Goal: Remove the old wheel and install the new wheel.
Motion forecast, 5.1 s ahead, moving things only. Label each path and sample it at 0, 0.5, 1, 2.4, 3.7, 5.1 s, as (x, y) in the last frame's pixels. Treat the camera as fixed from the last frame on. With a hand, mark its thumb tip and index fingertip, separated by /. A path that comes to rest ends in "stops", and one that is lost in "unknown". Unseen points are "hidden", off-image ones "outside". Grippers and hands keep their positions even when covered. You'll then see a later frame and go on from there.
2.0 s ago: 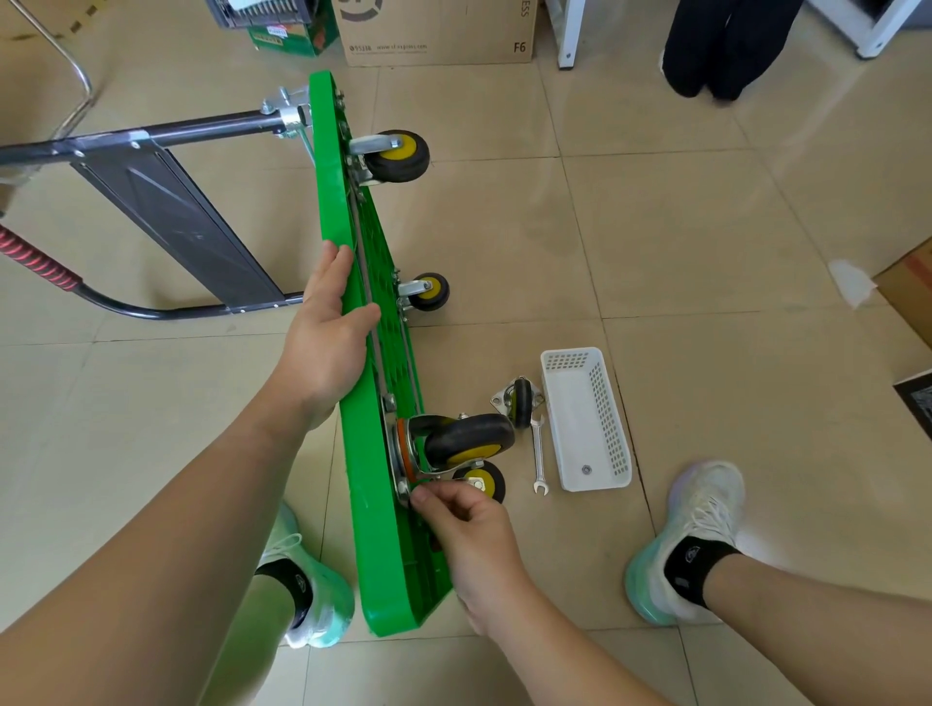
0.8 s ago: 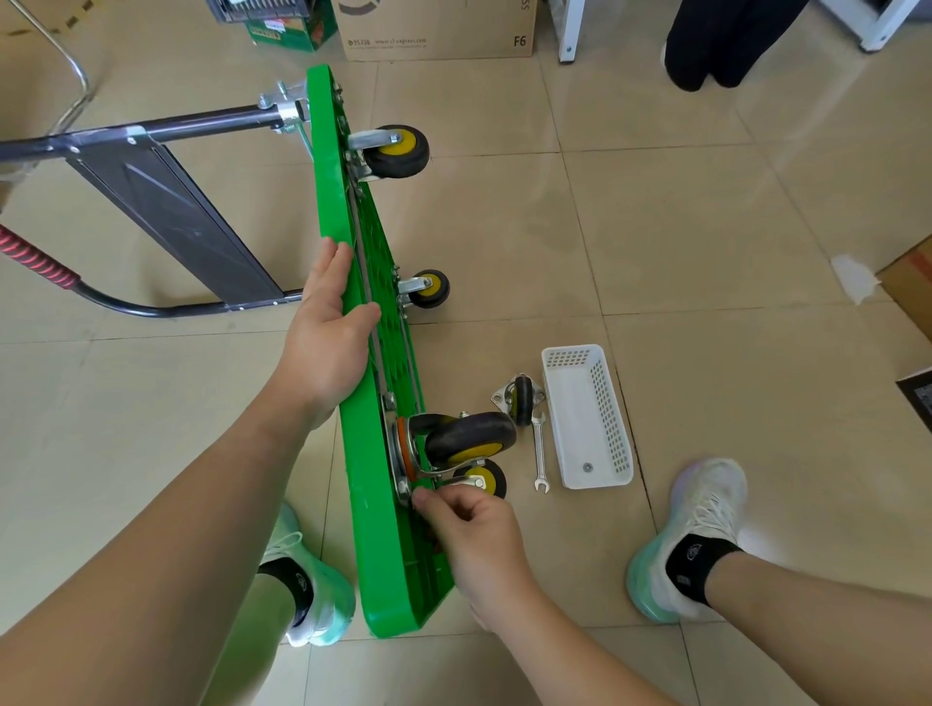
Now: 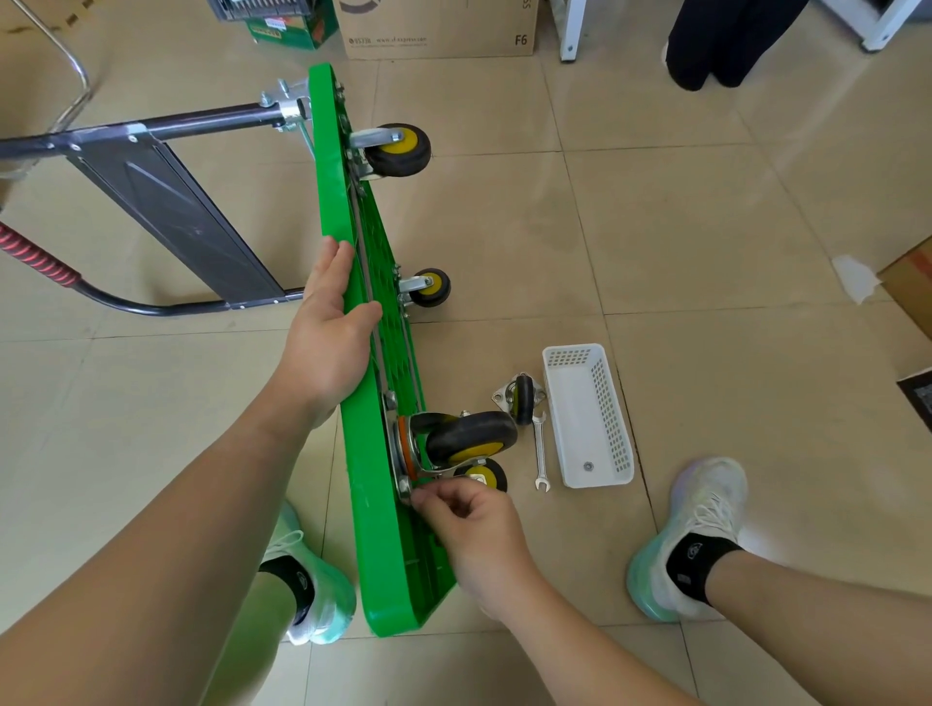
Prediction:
green platform cart: (371, 361) (371, 362) (374, 366) (367, 381) (374, 384) (394, 335)
small metal nut: (588, 466) (588, 466) (588, 466) (588, 466) (588, 466) (572, 434)
small metal nut: (412, 496) (412, 497) (417, 495) (410, 527) stops
left hand: (366, 302)/(342, 238) (367, 305)/(343, 240) (373, 334)/(336, 249) (366, 359)/(336, 272) (369, 360)/(338, 272) (392, 359)/(354, 265)
right hand: (410, 492)/(405, 494) (410, 496)/(410, 494) (414, 495)/(404, 487) (408, 527)/(401, 524) (498, 505)/(490, 493) (567, 431)/(565, 433)

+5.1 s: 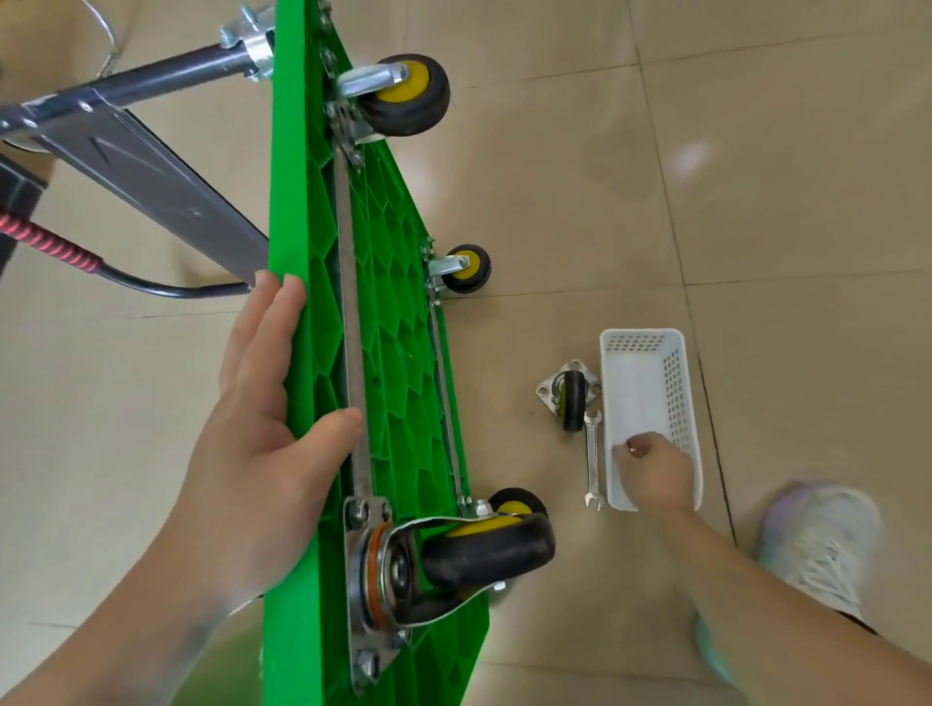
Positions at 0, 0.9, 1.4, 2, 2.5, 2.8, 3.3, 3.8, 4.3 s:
green platform cart: (357, 378) (335, 409) (330, 407) (333, 400) (336, 396) stops
small metal nut: (635, 447) (467, 437) (431, 460) (362, 506) (363, 507) (370, 518) (363, 522) (352, 522) (356, 515)
right hand: (628, 446)/(626, 446) (474, 430)/(464, 399) (456, 444)/(448, 424) (387, 497)/(402, 455) (387, 487)/(389, 474) (394, 500)/(396, 493) (383, 511)/(390, 492) (372, 486)/(409, 518) (370, 488)/(426, 513)

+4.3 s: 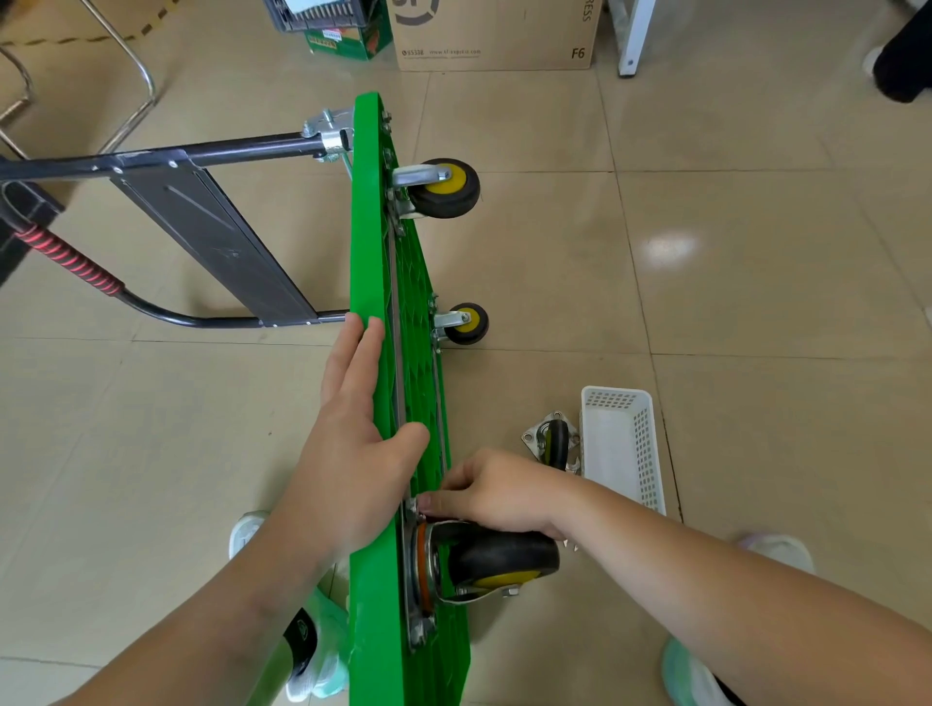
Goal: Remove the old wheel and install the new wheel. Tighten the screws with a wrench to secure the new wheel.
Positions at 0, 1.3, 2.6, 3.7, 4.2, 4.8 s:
right hand: (409, 495)/(448, 522) (411, 494)/(441, 526) (411, 496)/(432, 519) (412, 507)/(428, 523) (418, 517)/(421, 520) (417, 506)/(429, 524)

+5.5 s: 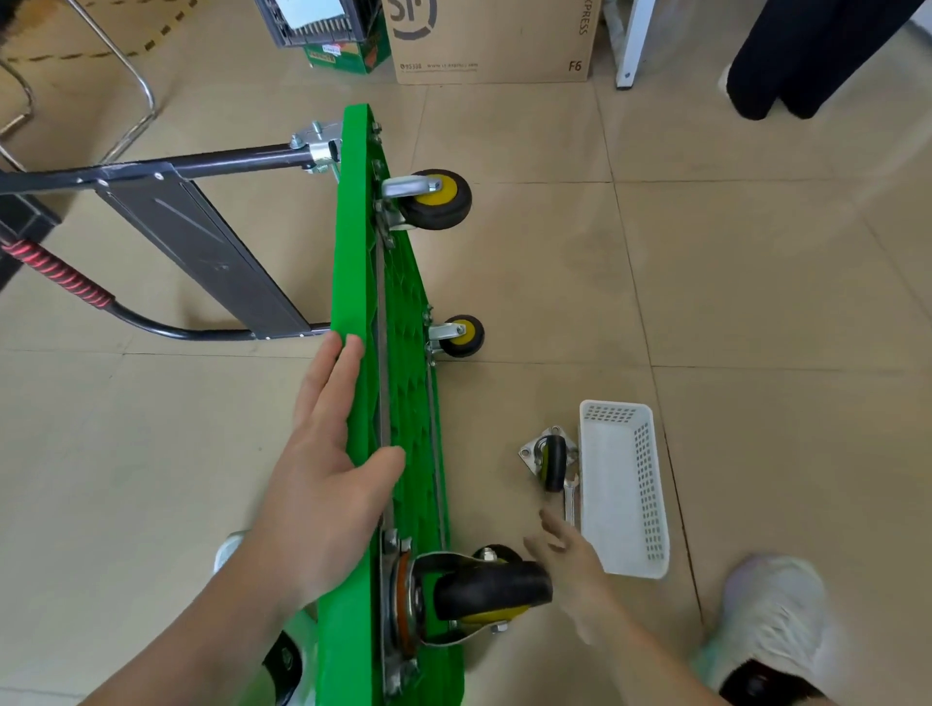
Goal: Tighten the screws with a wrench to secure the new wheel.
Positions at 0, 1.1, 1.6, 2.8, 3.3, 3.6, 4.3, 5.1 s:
green platform cart: (379, 429) (397, 427) hidden (361, 436) (369, 441) (369, 448) (364, 440) (367, 437)
silver open-end wrench: (571, 504) (567, 525) (599, 508) (431, 437) (387, 467) (373, 469) (355, 493) (379, 453)
right hand: (526, 538)/(540, 510) (562, 550)/(560, 562) (600, 559)/(599, 560) (394, 400)/(382, 386) (365, 412)/(354, 411) (341, 410)/(325, 411) (323, 491)/(296, 459) (356, 398)/(340, 396)

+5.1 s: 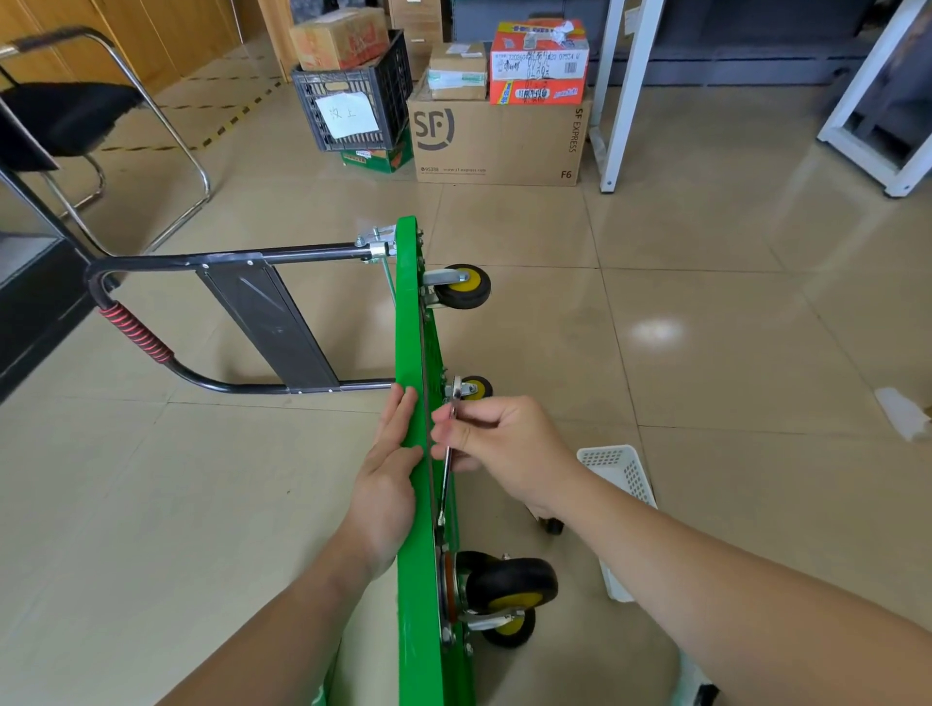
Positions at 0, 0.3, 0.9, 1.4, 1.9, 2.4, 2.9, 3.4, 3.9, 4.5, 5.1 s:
silver open-end wrench: (447, 459) (449, 439) (450, 488) (435, 493) (449, 465) (461, 449) (450, 485) (446, 481) (448, 484) (439, 488) (435, 469)
right hand: (432, 423)/(425, 419) (439, 400)/(434, 404) (430, 502)/(422, 480) (420, 505)/(410, 482) (437, 420)/(433, 428) (450, 425)/(445, 417) (430, 490)/(424, 456) (425, 477)/(419, 457) (427, 495)/(419, 473) (421, 495)/(413, 476) (419, 444)/(414, 445)

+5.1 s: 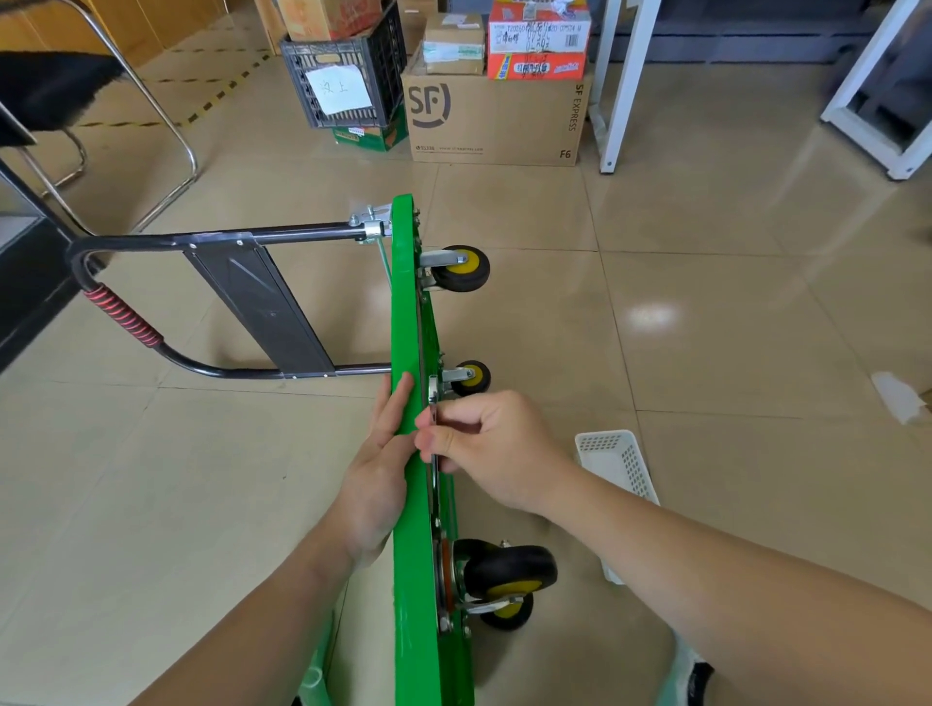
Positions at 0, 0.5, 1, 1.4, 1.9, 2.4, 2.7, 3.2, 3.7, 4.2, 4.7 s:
silver open-end wrench: (435, 456) (454, 481) (486, 440) (459, 433) (451, 453) (444, 453) (446, 482) (460, 439) (450, 436) (440, 449) (468, 454)
left hand: (421, 419)/(411, 366) (408, 433)/(414, 370) (411, 429)/(414, 368) (412, 428)/(416, 369) (415, 425)/(412, 369) (407, 433)/(415, 370) (413, 430)/(416, 369) (413, 425)/(414, 366) (408, 427)/(416, 369) stops
right hand: (419, 430)/(413, 431) (443, 449)/(445, 461) (487, 401)/(486, 414) (455, 402)/(448, 395) (440, 443)/(432, 428) (435, 412)/(429, 415) (432, 449)/(433, 458) (456, 406)/(448, 392) (442, 403)/(434, 394) (429, 409)/(419, 412) (465, 425)/(464, 434)

